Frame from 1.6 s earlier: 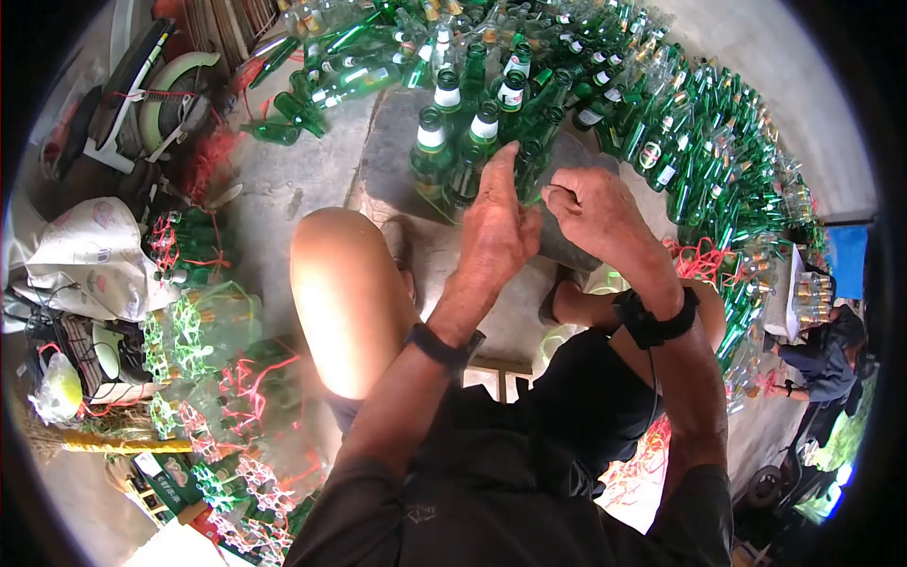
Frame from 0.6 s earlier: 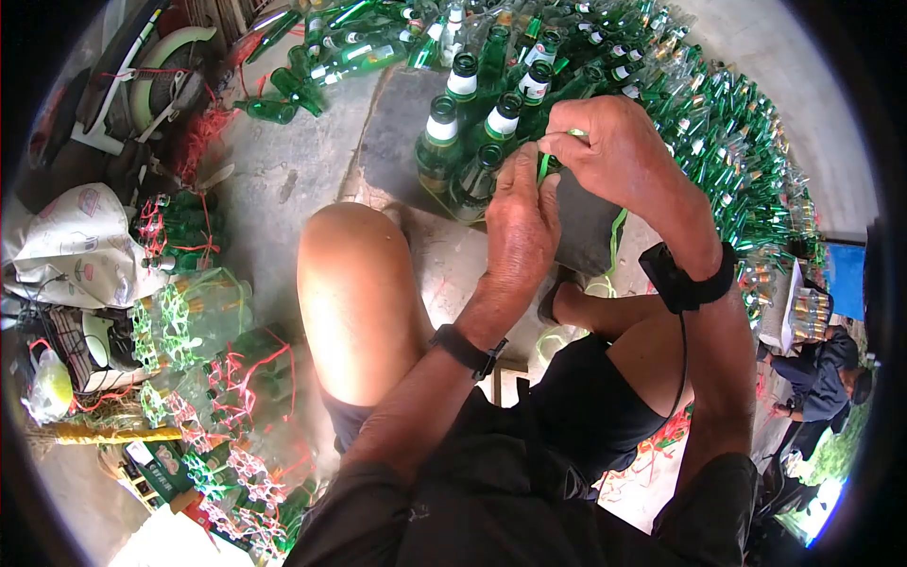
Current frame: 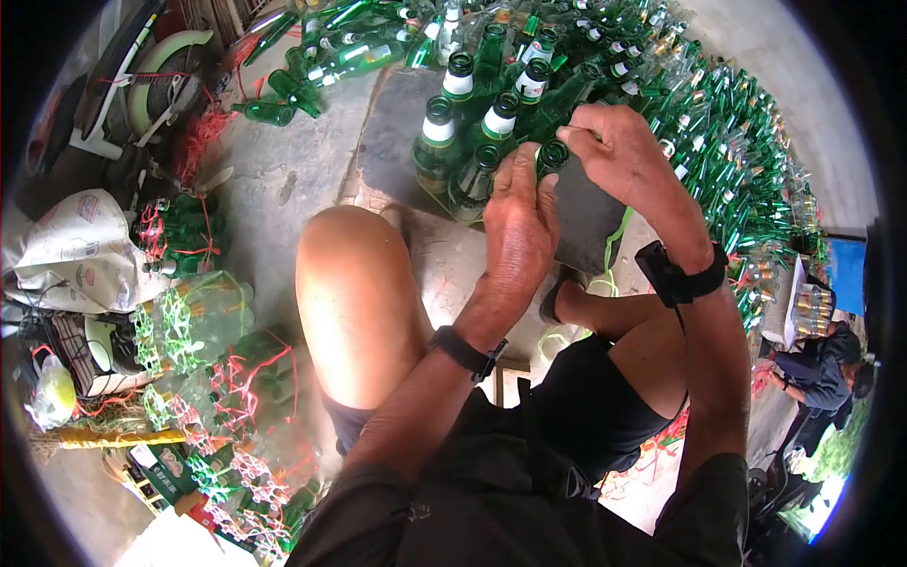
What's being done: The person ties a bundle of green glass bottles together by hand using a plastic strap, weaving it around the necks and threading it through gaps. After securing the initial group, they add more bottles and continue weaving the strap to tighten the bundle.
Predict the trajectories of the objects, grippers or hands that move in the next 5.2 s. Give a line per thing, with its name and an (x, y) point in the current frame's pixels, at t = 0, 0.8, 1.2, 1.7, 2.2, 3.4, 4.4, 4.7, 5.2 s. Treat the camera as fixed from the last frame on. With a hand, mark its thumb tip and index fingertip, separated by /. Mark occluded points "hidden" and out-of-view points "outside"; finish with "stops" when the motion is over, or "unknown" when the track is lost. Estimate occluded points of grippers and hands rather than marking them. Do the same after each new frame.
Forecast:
green plastic strap: (543, 159) (565, 173) (566, 187) (559, 236) (602, 184) (492, 84) (420, 88) (424, 102) (499, 191)
left hand: (543, 176)/(534, 146) (545, 179)/(529, 146) (546, 223)/(544, 175) (548, 230)/(562, 204) (516, 197)/(536, 193) (445, 176)/(481, 184) (425, 152)/(461, 171) (428, 146)/(457, 170) (436, 141)/(462, 165)
right hand: (567, 133)/(591, 145) (583, 212)/(584, 203) (583, 235)/(586, 225) (585, 270)/(592, 256) (700, 203)/(716, 217) (596, 9)/(605, 29) (490, 19)/(523, 24) (509, 20)/(536, 26) (558, 41)/(559, 51)

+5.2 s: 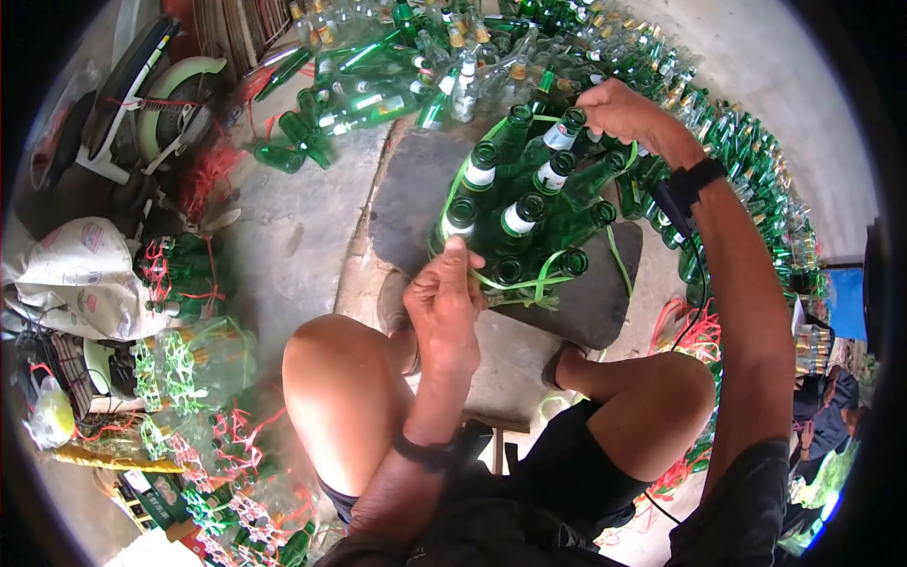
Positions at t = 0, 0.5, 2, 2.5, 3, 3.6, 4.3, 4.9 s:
green plastic strap: (513, 286) (514, 281) (526, 271) (525, 271) (527, 270) (531, 274) (527, 274) (519, 275)
left hand: (454, 241)/(479, 266) (456, 260)/(475, 284) (570, 275)/(547, 247) (567, 275)/(549, 247) (567, 276)/(550, 246) (565, 279)/(548, 248) (553, 282)/(554, 255) (557, 279)/(552, 264)
right hand: (580, 116)/(580, 127) (623, 154)/(619, 171) (612, 233)/(612, 230) (607, 260)/(612, 254) (597, 265)/(603, 258) (584, 316)/(588, 312) (550, 323)/(553, 311) (547, 263)/(552, 253)

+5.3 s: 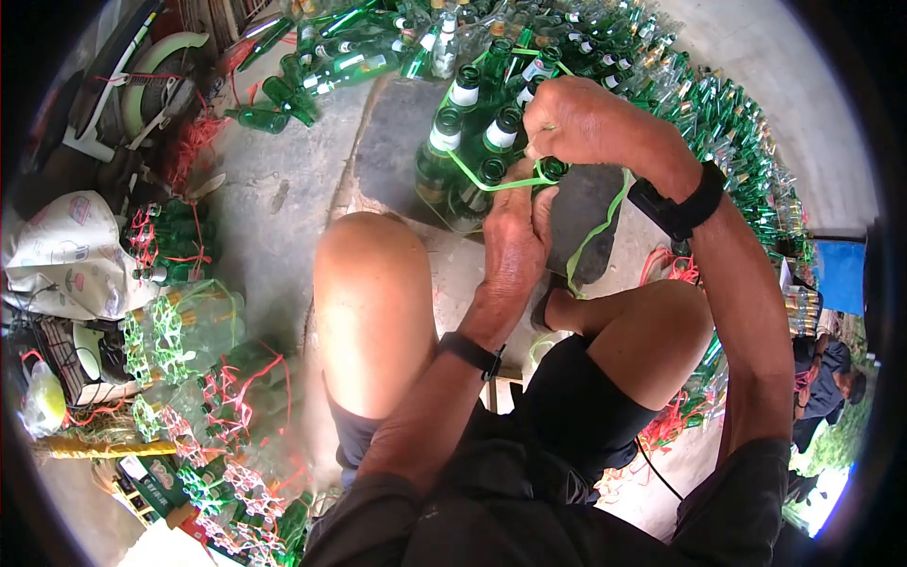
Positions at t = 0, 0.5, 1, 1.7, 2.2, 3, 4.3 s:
left hand: (551, 187)/(535, 161) (548, 188)/(536, 164) (548, 189)/(533, 162) (549, 188)/(529, 161) (547, 226)/(532, 194) (547, 203)/(555, 209) (510, 190)/(496, 197)
right hand: (538, 149)/(553, 143) (554, 141)/(571, 146) (584, 163)/(586, 160) (570, 186)/(578, 179) (587, 222)/(584, 206) (584, 403)/(585, 388) (527, 167)/(527, 171)

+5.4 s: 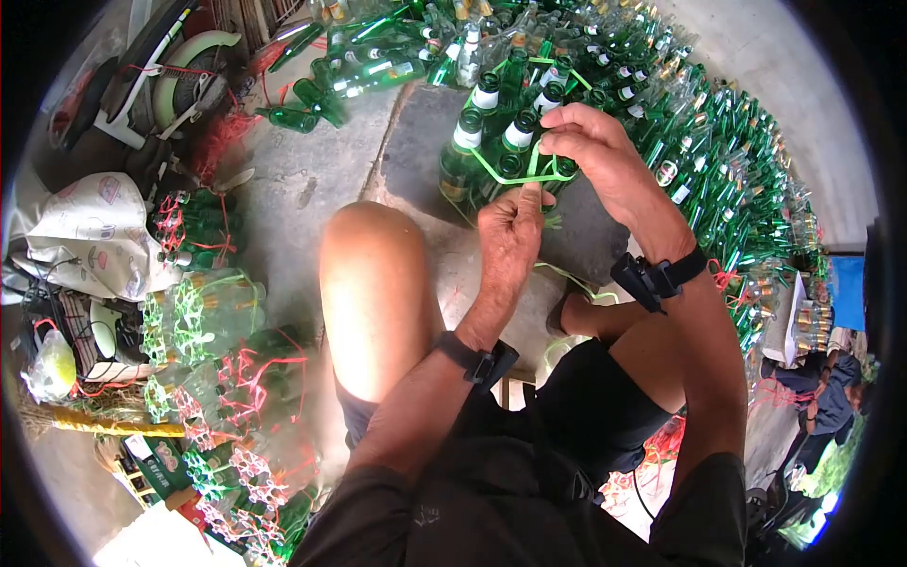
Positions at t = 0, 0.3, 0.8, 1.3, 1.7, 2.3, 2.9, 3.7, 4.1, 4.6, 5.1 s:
left hand: (536, 183)/(550, 204) (536, 182)/(553, 201) (540, 178)/(557, 200) (540, 183)/(557, 200) (540, 181)/(557, 198) (536, 188)/(553, 203) (525, 196)/(541, 201) (525, 198)/(533, 208) (520, 197)/(523, 208) (516, 192)/(515, 201) (522, 173)/(515, 179)
right hand: (546, 140)/(539, 126) (562, 134)/(559, 109) (567, 147)/(565, 102) (551, 131)/(529, 99) (538, 129)/(519, 104) (526, 133)/(517, 109) (544, 180)/(524, 107) (543, 172)/(524, 109) (545, 172)/(526, 109) (549, 169)/(530, 110) (549, 166)/(532, 112)

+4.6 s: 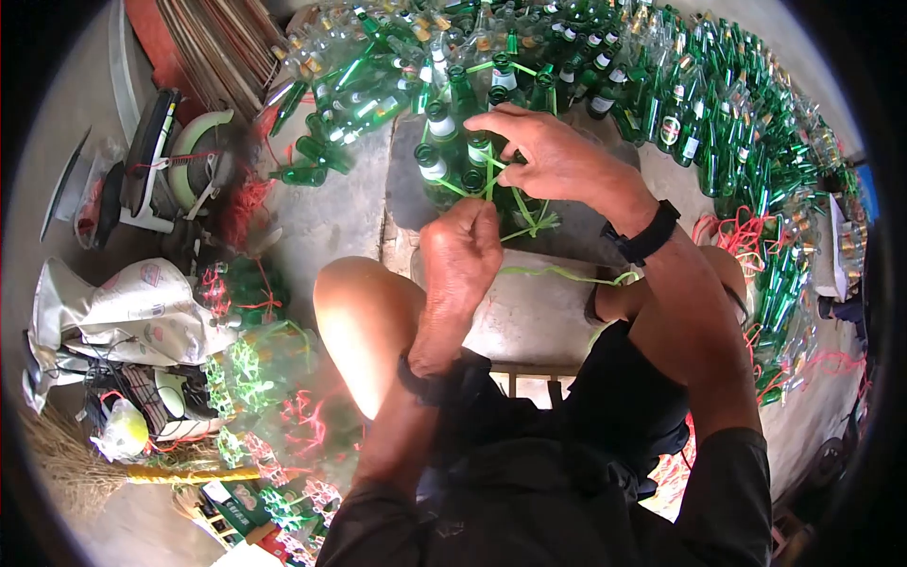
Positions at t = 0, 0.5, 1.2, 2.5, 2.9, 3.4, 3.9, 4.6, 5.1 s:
green plastic strap: (489, 184) (496, 173) (485, 173) (484, 179) (484, 180) (484, 180) (468, 194) (471, 192) (469, 185)
left hand: (485, 207)/(488, 214) (479, 189)/(474, 197) (458, 154)/(452, 160) (448, 192)/(450, 189) (455, 196)/(457, 193) (457, 199)/(459, 194) (454, 193)/(460, 190) (455, 177)/(465, 193) (458, 174)/(467, 192)
right hand: (511, 174)/(473, 126) (511, 171)/(475, 127) (507, 172)/(476, 130) (508, 177)/(468, 133) (509, 177)/(469, 132) (508, 176)/(468, 135) (494, 158)/(458, 171) (501, 167)/(462, 176) (486, 149)/(486, 148)

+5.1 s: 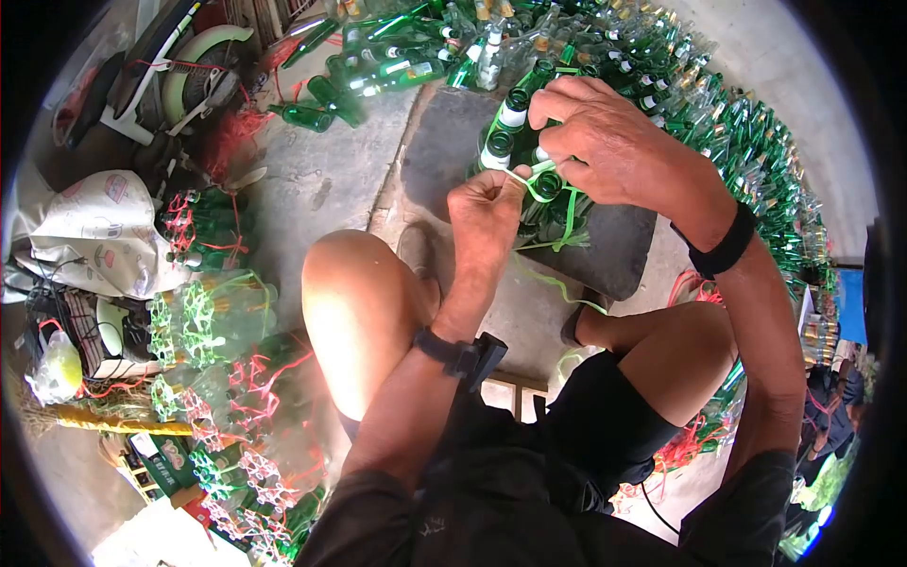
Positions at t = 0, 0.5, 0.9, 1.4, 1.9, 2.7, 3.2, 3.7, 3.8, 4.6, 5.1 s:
green plastic strap: (536, 184) (542, 176) (545, 168) (543, 168) (540, 168) (526, 169) (526, 167) (528, 164) (529, 163) (523, 157) (513, 150)
left hand: (523, 168)/(525, 190) (523, 175)/(532, 185) (521, 178)/(532, 180) (522, 178)/(533, 183) (510, 179)/(520, 188) (490, 171)/(493, 173) (484, 170)/(481, 167) (488, 157)/(486, 155) (490, 157)/(489, 154) (500, 133)/(502, 132) (503, 117)/(505, 117)
right hand: (572, 157)/(573, 156) (597, 148)/(600, 145) (587, 126)/(592, 124) (572, 118)/(567, 117) (576, 132)/(562, 137) (539, 186)/(558, 128) (538, 186)/(556, 129) (543, 183)/(558, 147) (545, 183)/(558, 149) (531, 164)/(555, 136) (538, 165)/(555, 146)

